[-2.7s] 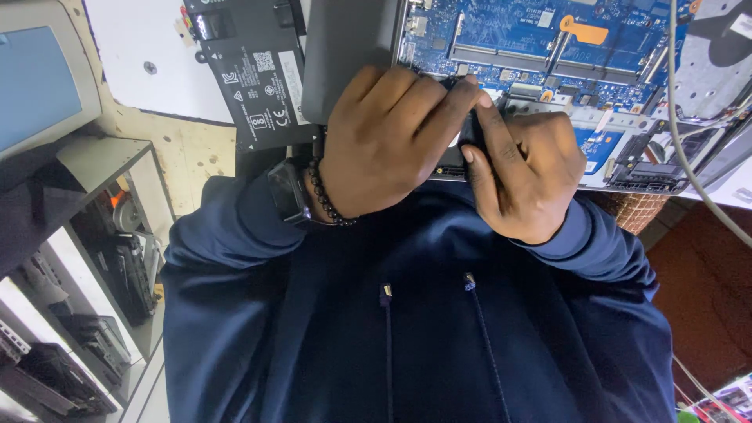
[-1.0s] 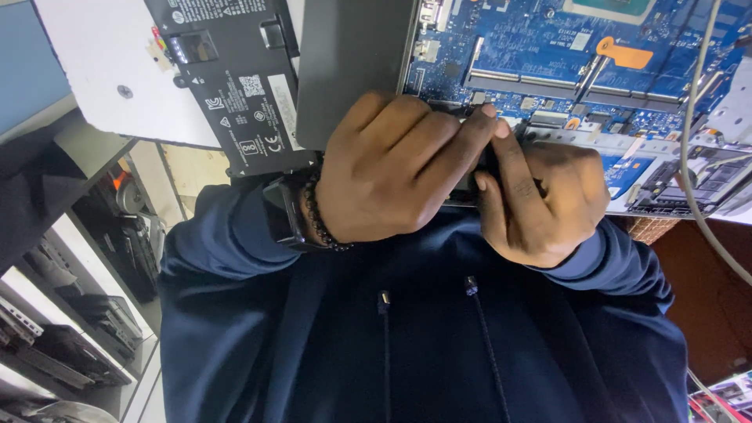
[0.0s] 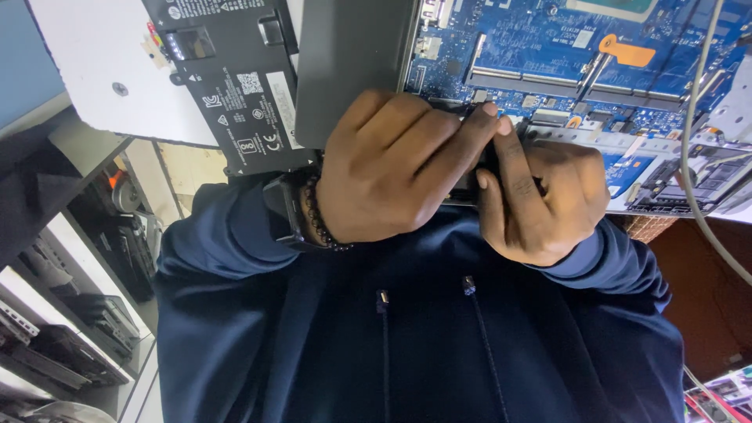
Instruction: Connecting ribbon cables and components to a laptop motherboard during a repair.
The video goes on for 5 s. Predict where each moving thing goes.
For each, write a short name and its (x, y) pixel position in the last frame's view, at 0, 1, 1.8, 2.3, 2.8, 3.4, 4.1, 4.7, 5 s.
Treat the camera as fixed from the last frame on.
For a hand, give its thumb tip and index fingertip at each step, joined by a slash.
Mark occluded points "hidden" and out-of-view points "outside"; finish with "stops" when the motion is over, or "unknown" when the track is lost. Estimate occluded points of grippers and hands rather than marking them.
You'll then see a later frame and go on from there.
left hand: (484, 129)/(488, 110) (481, 134)/(489, 111) (486, 134)/(492, 111) (471, 135)/(487, 111) (474, 141)/(487, 115) (471, 147)/(488, 113) (491, 148)/(496, 122) (492, 147)/(491, 129) (488, 143)/(490, 129)

